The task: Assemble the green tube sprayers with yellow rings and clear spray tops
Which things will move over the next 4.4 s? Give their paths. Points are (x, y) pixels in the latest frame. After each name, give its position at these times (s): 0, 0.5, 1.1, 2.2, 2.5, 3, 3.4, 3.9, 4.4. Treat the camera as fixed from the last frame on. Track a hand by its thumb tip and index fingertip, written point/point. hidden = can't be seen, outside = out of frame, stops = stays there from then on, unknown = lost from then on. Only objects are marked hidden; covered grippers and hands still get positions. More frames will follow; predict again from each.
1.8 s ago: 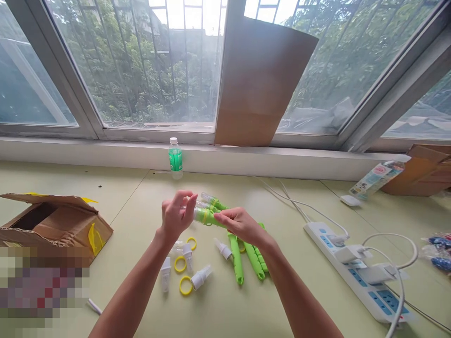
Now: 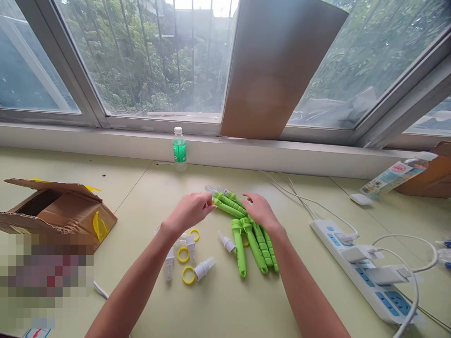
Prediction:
green plastic tube: (240, 249) (240, 249) (241, 253) (243, 247) (231, 231) (230, 218) (234, 214) (230, 210) (233, 210)
yellow ring: (245, 240) (245, 240) hidden hidden (220, 216) (216, 204) (209, 197) (210, 198) (213, 201)
white spray top with clear cap: (227, 243) (227, 243) (221, 246) (217, 248) stops
left hand: (214, 207)/(208, 211) (210, 219)/(204, 216) (211, 222)/(206, 219) (212, 223)/(207, 219) (224, 226)/(221, 219) (217, 210)/(207, 215) (210, 198)/(212, 198) (209, 195)/(216, 195) (213, 197)/(218, 199)
right hand: (243, 201)/(243, 196) (237, 223)/(234, 215) (227, 231)/(230, 227) (233, 235)/(221, 223) (227, 222)/(216, 205) (230, 205)/(232, 181) (224, 209)/(233, 197) (222, 214)/(215, 194) (225, 215)/(222, 207)

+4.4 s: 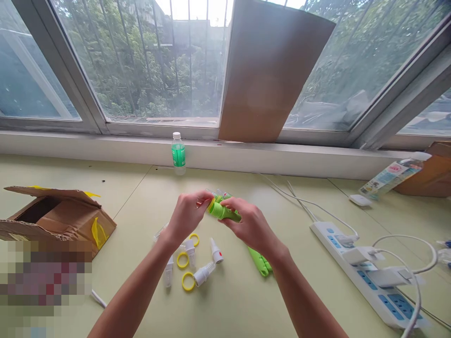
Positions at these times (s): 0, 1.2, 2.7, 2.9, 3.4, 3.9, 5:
green plastic tube: (230, 213) (233, 212) (240, 212) (242, 212) (239, 211) stops
yellow ring: (211, 205) (217, 203) (224, 203) (225, 201) (221, 201) (223, 200) (222, 196)
left hand: (211, 201)/(216, 202) (224, 209)/(218, 208) (224, 212)/(223, 212) (224, 210)/(224, 208) (223, 209)/(219, 208) (223, 211)/(220, 206) (221, 206)/(218, 201)
right hand: (223, 218)/(221, 210) (229, 214)/(222, 203) (231, 215)/(224, 194) (230, 214)/(225, 192) (229, 214)/(221, 191) (229, 216)/(222, 192) (229, 209)/(221, 194)

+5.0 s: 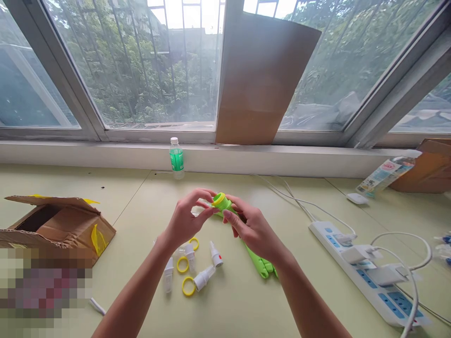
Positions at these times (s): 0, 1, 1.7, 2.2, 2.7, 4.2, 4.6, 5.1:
green plastic tube: (233, 210) (236, 210) (235, 212) (237, 220) stops
left hand: (217, 209)/(214, 204) (217, 206)/(215, 204) (223, 212)/(215, 205) (226, 217)/(217, 209) (224, 213)/(216, 206) (221, 213)/(215, 206) stops
right hand: (225, 212)/(217, 197) (228, 212)/(223, 206) (228, 208)/(231, 226) (232, 208)/(234, 228) (226, 220)/(226, 214) (227, 217)/(230, 220) (228, 213)/(234, 224) (229, 211)/(233, 227)

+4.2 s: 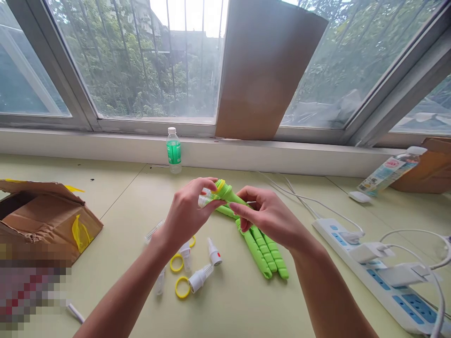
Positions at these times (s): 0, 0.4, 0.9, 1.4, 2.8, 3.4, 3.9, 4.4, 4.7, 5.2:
green plastic tube: (240, 203) (242, 203) (241, 206) (244, 211) (244, 206) (246, 211) (249, 212) (244, 204) (242, 204) (246, 211)
right hand: (230, 204)/(233, 210) (231, 201)/(237, 214) (233, 198)/(237, 217) (236, 195)/(236, 216) (231, 205)/(231, 205) (235, 199)/(231, 211) (233, 204)/(230, 212) (232, 203)/(232, 210) (232, 199)/(234, 216) (238, 194)/(234, 215)

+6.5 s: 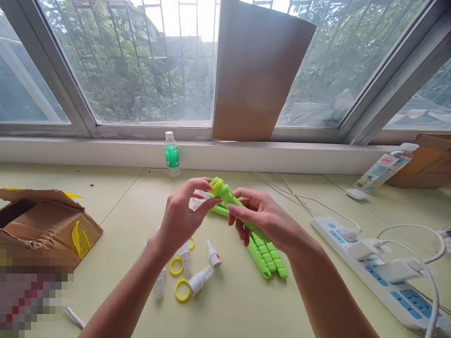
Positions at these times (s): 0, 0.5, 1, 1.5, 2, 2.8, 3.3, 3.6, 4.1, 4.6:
right hand: (228, 207)/(227, 210) (228, 203)/(226, 216) (231, 198)/(227, 216) (225, 212)/(225, 208) (227, 204)/(222, 207) (227, 200)/(223, 209) (231, 197)/(230, 211) (229, 197)/(231, 213) stops

